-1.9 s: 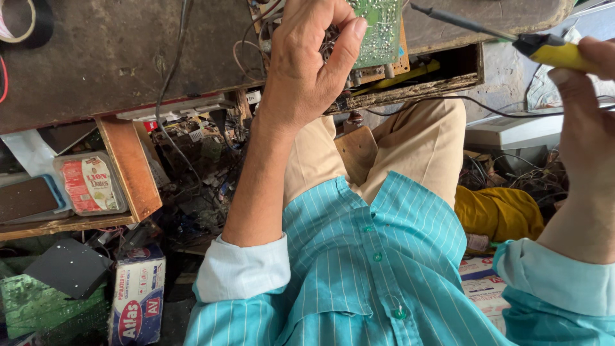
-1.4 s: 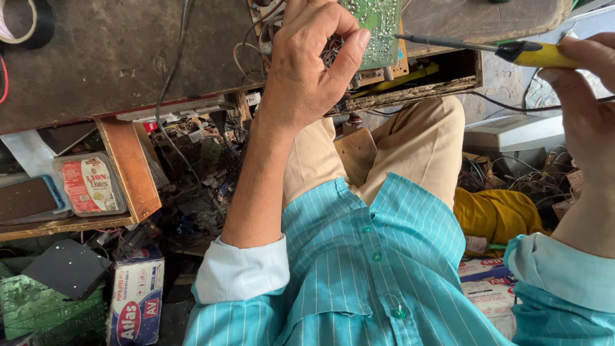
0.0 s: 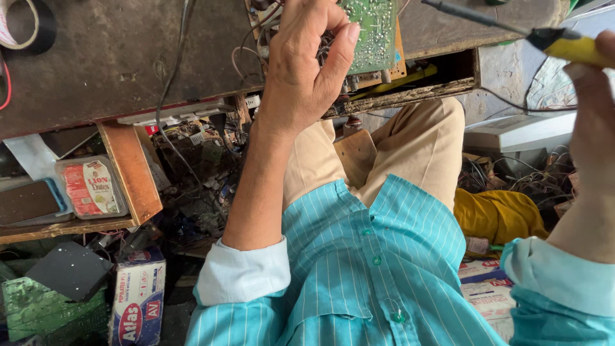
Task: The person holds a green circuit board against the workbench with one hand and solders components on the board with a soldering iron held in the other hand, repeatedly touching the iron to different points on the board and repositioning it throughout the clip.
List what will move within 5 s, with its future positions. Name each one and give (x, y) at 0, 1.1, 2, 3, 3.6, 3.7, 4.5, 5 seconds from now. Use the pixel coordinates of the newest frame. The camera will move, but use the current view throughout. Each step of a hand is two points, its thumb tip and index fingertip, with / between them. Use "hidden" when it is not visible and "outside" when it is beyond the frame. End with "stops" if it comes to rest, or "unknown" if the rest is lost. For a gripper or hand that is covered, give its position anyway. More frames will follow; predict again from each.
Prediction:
yellow-handled soldering iron: (553, 41) (502, 69) (573, 53) (478, 104) (509, 122) (494, 128) (455, 132) (474, 122)
left hand: (353, 26)/(351, 4) (361, 34)/(344, 44) (352, 33)/(345, 15) (344, 21)/(338, 21) (351, 31)/(345, 18) (348, 36)/(342, 14) (342, 33)/(332, 35) (338, 35)/(336, 21)
right hand: (578, 73)/(588, 46) (531, 102)/(540, 84) (580, 94)/(587, 76) (483, 134)/(503, 115) (510, 151)/(528, 137) (499, 155)/(518, 139) (456, 157)/(478, 138) (485, 150)/(501, 132)

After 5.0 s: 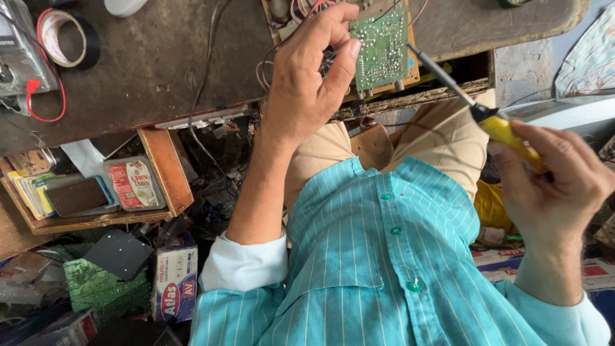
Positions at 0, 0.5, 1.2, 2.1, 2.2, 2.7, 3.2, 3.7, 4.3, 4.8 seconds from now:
yellow-handled soldering iron: (489, 120) (461, 129) (457, 124) (458, 124) (478, 125) (462, 133) (460, 118) (457, 116) (458, 115) (467, 115)
left hand: (353, 45)/(351, 32) (350, 52)/(356, 10) (355, 52)/(356, 29) (354, 48)/(357, 27) (350, 50)/(348, 39) (348, 46)/(358, 18) stops
right hand: (499, 148)/(515, 131) (472, 149)/(490, 137) (469, 145)/(485, 134) (473, 142)/(490, 128) (484, 144)/(501, 130) (472, 154)/(492, 138) (468, 141)/(486, 131) (465, 137)/(483, 123) (468, 137)/(487, 126) (476, 136)/(494, 126)

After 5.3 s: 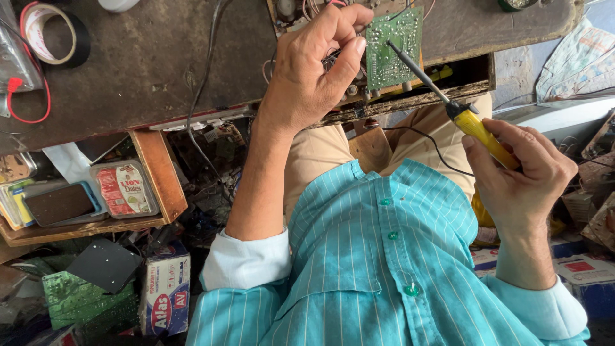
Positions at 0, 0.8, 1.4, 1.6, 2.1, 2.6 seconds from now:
yellow-handled soldering iron: (462, 115) (580, 82) (563, 60) (545, 129) (464, 168) (424, 155)
left hand: (360, 41)/(366, 20) (356, 36)/(357, 23) (351, 49)/(345, 47) (357, 57)/(346, 55) (359, 54)/(350, 51) (354, 51)/(344, 51)
right hand: (470, 136)/(489, 124) (568, 116)/(589, 101) (565, 96)/(577, 80) (537, 163)/(556, 147) (464, 191)/(485, 178) (429, 178)/(443, 166)

